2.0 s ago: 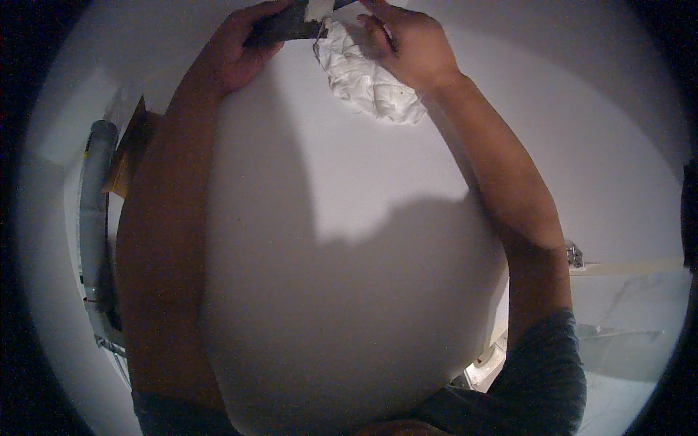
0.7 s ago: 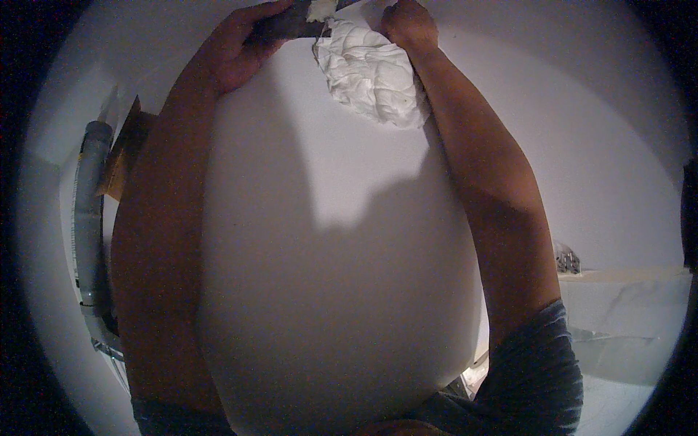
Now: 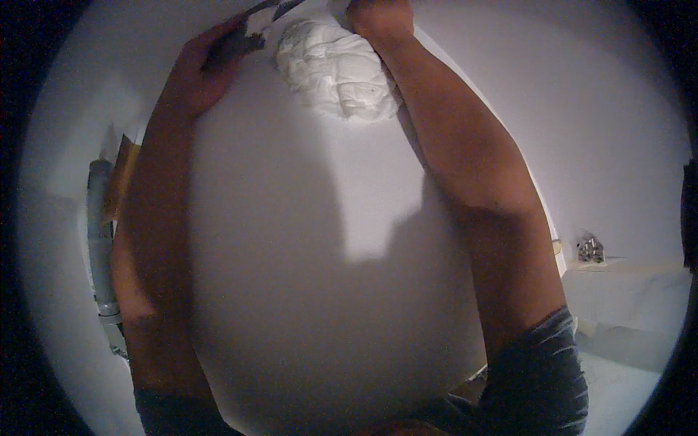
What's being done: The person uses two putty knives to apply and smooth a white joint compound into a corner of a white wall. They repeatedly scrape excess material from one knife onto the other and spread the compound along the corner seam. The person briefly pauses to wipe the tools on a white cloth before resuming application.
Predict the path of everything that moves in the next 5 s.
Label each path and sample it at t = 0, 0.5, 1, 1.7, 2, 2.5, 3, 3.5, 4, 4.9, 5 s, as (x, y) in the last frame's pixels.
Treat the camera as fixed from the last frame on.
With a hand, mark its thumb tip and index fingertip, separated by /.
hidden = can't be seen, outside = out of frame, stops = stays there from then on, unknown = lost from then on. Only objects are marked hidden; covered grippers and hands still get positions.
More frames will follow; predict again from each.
dark metal putty knife: (242, 37) (233, 30) (220, 15) (267, 19) (307, 25) (299, 26) (307, 18) (304, 19) (299, 20) (308, 17) (311, 17)
shiny metal putty knife: hidden hidden hidden hidden hidden hidden (398, 36) (414, 31) (391, 32) (418, 3) outside
left hand: (247, 44)/(253, 17) (221, 21)/(240, 14) (211, 14)/(235, 7) (243, 3)/(263, 0) (269, 14)/(281, 3) outside outside outside outside outside/(300, 0) (290, 1)/outside
right hand: outside (342, 37)/(335, 23) (335, 19)/(321, 0) outside outside (423, 2)/outside (412, 32)/(380, 2) (418, 41)/(392, 10) (396, 37)/(371, 8) outside outside

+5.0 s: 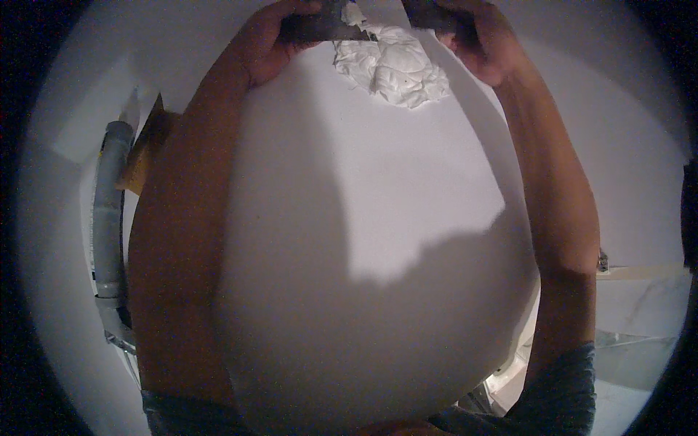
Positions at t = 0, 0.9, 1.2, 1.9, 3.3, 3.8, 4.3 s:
dark metal putty knife: (325, 22) (327, 25) (325, 26) (330, 25) (277, 27) (262, 42) (248, 220)
shiny metal putty knife: (434, 15) hidden hidden hidden (404, 22) (400, 15) (422, 122)
left hand: (308, 3)/(317, 3) (313, 2)/(325, 3) (304, 2)/(316, 6) (319, 3)/(330, 3) (260, 12)/(274, 8) (247, 32)/(257, 31) (227, 235)/(233, 217)
right hand: outside outside outside outside (409, 36)/(414, 11) (393, 12)/(387, 9) (427, 124)/(410, 108)

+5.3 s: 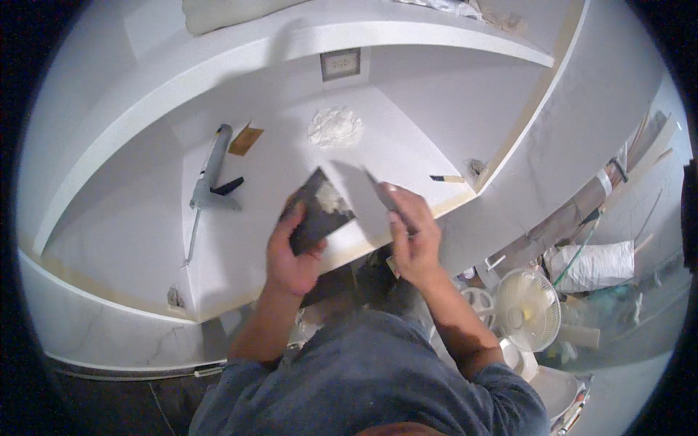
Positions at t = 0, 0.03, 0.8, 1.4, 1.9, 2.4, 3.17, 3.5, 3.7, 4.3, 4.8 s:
dark metal putty knife: (320, 210) (326, 214) (308, 208) (340, 240) (332, 231) (350, 272) (321, 231) (338, 202) (378, 179) (388, 165) (388, 165)
shiny metal putty knife: (384, 196) (380, 210) (370, 227) (429, 209) (379, 250) (383, 264) (343, 217) (353, 199) (382, 175) (390, 167) (390, 167)
left hand: (296, 216)/(301, 198) (305, 221)/(308, 203) (291, 227)/(275, 193) (330, 246)/(322, 219) (312, 227)/(325, 206) (343, 302)/(332, 248) (324, 261)/(322, 247) (327, 276)/(319, 251) (286, 263)/(277, 253) (273, 261)/(265, 251) (287, 252)/(279, 239)
right hand: (396, 217)/(388, 193) (385, 222)/(375, 195) (385, 226)/(380, 207) (432, 220)/(433, 200) (375, 260)/(370, 236) (383, 232)/(372, 227) (344, 251)/(343, 224) (369, 213)/(387, 162) (392, 182)/(409, 159) (368, 138)/(374, 121) (342, 131)/(346, 125)

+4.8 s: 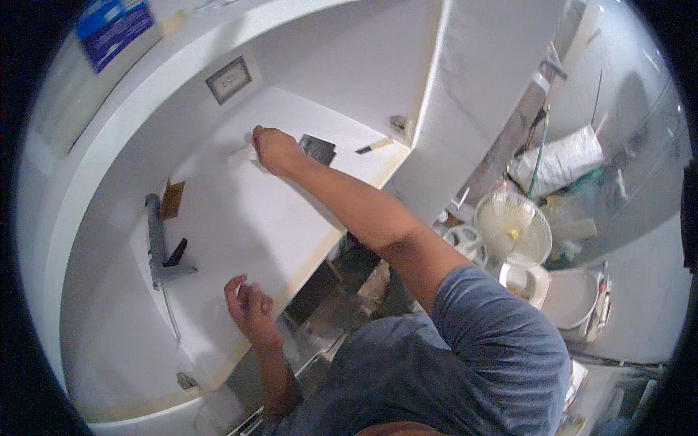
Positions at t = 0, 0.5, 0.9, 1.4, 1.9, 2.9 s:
crumpled white cloth: (249, 159) (303, 246) (335, 289) (499, 296) (586, 304) (563, 384)
left hand: (257, 287)/(244, 279) (295, 229)/(292, 212) (294, 272)/(315, 239) (470, 286)/(470, 265) (554, 241)/(547, 234) (569, 384)/(560, 393)
right hand: (257, 145)/(258, 138) (326, 238)/(319, 223) (349, 192)/(353, 165) (458, 324)/(464, 260) (587, 319)/(589, 284) (576, 403)/(576, 409)

